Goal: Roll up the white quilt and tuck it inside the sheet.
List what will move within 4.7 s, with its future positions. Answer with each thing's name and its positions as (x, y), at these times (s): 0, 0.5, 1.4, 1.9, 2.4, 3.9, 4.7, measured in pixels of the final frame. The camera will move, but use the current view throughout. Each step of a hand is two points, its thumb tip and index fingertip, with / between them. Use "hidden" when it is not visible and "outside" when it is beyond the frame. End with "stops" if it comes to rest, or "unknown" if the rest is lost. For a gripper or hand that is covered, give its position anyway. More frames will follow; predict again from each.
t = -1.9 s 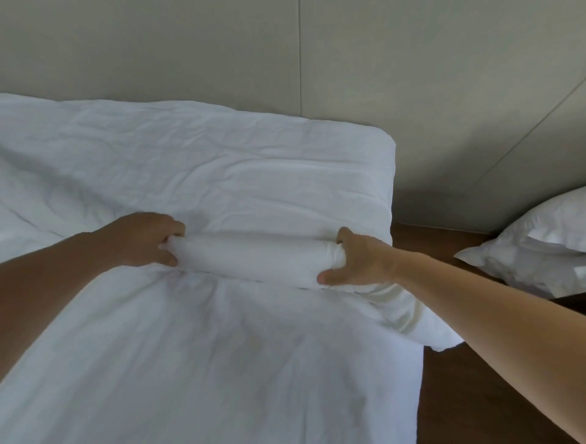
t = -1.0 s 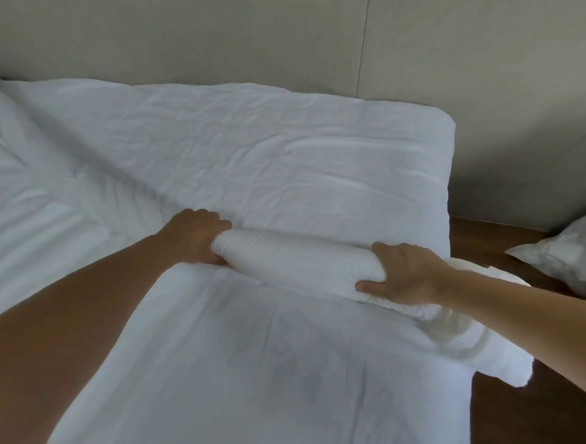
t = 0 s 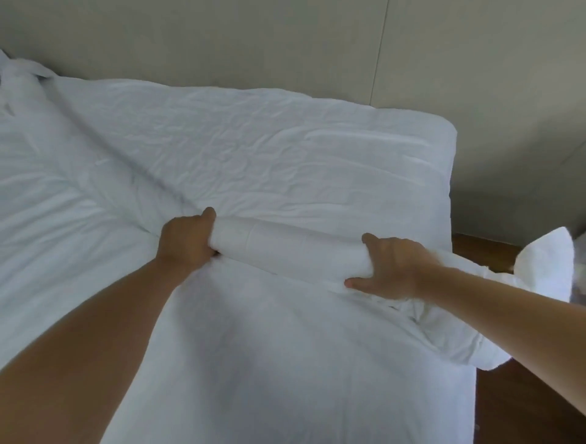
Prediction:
white quilt with cover: (279, 259) (269, 273) (251, 302) (225, 340) (223, 346) outside outside
left hand: (216, 250)/(207, 228) (190, 253)/(217, 230) (165, 303)/(185, 264) (149, 336)/(139, 302) (142, 351)/(165, 301) outside/(94, 377) outside/(73, 418)
right hand: (345, 281)/(366, 250) (345, 306)/(373, 286) (330, 316)/(354, 290) (316, 401)/(341, 351) (287, 382)/(316, 323) outside/(277, 432) outside

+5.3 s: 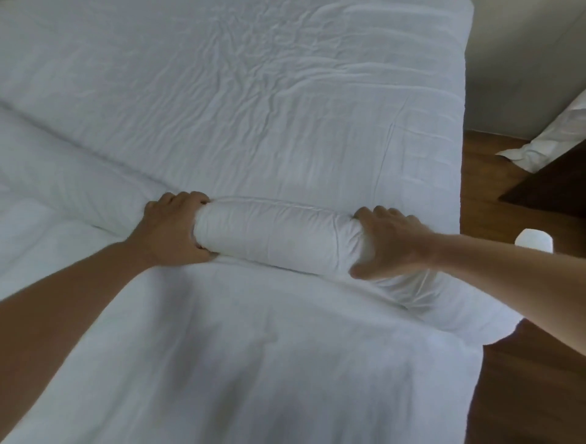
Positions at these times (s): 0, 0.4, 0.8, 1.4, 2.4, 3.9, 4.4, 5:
white quilt with cover: (275, 247) (280, 253) (286, 259) (290, 258) (251, 303) (203, 411) outside outside
left hand: (216, 260)/(207, 203) (206, 259)/(210, 218) (208, 264)/(197, 231) (213, 265)/(202, 228) (185, 289)/(211, 243) (126, 422)/(159, 332) outside/(117, 395) outside/(151, 410)
right hand: (349, 272)/(358, 221) (359, 280)/(359, 222) (395, 289)/(387, 218) (444, 296)/(415, 238) (293, 329)/(320, 282) outside/(279, 356) outside/(242, 443) outside

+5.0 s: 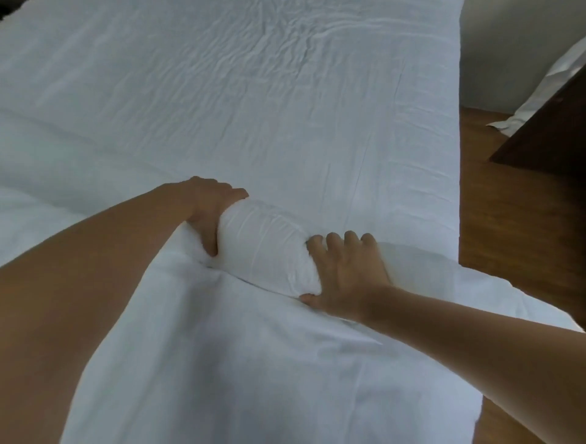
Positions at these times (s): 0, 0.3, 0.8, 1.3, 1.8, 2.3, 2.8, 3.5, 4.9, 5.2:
white quilt with cover: (266, 258) (240, 307) (232, 336) (232, 330) (204, 359) (170, 407) outside outside outside outside
left hand: (214, 259)/(240, 209) (191, 293)/(179, 266) (185, 339)/(172, 300) (188, 317)/(190, 256) (166, 354)/(160, 296) (101, 431)/(146, 330) outside/(111, 406) outside outside outside
right hand: (301, 298)/(316, 242) (267, 334)/(300, 260) (261, 368)/(287, 297) (256, 370)/(285, 301) (229, 414)/(271, 326) outside/(281, 391) outside outside outside outside

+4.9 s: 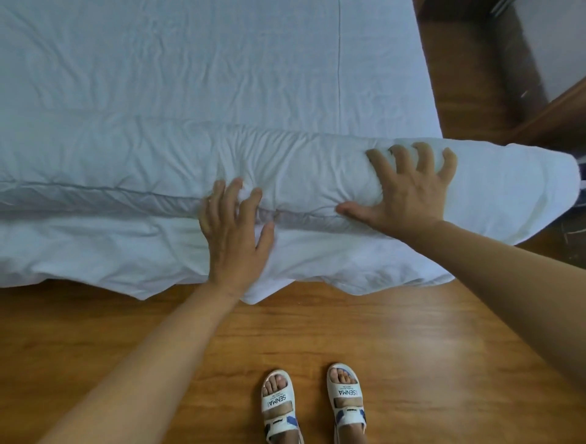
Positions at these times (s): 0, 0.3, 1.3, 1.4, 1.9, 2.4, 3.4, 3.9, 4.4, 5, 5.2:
white quilt with cover: (288, 183) (276, 188) (340, 196) (347, 191) (350, 202) (382, 205) (430, 199) (420, 182) (400, 194) (433, 186) (407, 198)
left hand: (268, 221)/(255, 197) (294, 290)/(288, 292) (346, 132)/(357, 168) (351, 133)/(357, 158) (373, 147)/(353, 147) (377, 147)/(388, 154) (476, 142)/(439, 147) (440, 118)/(422, 121) (417, 119)/(401, 113) (528, 132)/(498, 130) (496, 122)/(481, 134)
right hand: (340, 204)/(373, 157) (342, 198)/(375, 154) (361, 186)/(375, 148) (342, 209)/(375, 151) (386, 194)/(385, 154) (435, 240)/(448, 233) outside (556, 116)/(564, 116) (458, 162)/(463, 181) (510, 171)/(498, 166) (489, 215)/(481, 221)

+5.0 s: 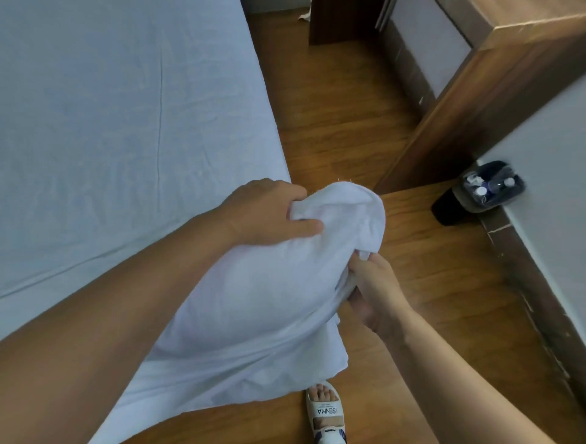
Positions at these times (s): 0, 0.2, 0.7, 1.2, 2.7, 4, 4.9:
white quilt with cover: (238, 302) (234, 305) (237, 295) (163, 261) (8, 271) outside outside
left hand: (324, 220)/(296, 220) (306, 199)/(302, 210) (303, 204)/(276, 204) (77, 227)/(64, 201) (41, 202)/(43, 183) outside outside
right hand: (340, 250)/(328, 244) (349, 289)/(343, 297) (274, 301)/(295, 246) (234, 229)/(231, 175) outside outside outside

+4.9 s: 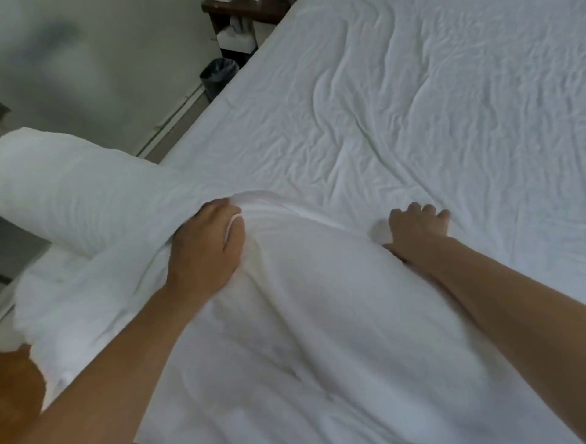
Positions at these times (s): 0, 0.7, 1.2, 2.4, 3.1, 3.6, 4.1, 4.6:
white quilt with cover: (270, 293) (120, 276) (77, 248) (2, 168) (60, 218) (63, 227) (89, 227) (70, 209)
left hand: (234, 218)/(232, 223) outside outside (8, 163)/(11, 158) (7, 220)/(45, 199) (18, 239)/(49, 210) (59, 222)/(87, 227) (63, 216)/(57, 200)
right hand: (388, 237)/(402, 227) (53, 203)/(95, 181) (18, 182)/(72, 159) (21, 117)/(32, 123) (75, 164)/(78, 174) (77, 159)/(76, 170) (79, 169)/(97, 178) (67, 156)/(72, 167)

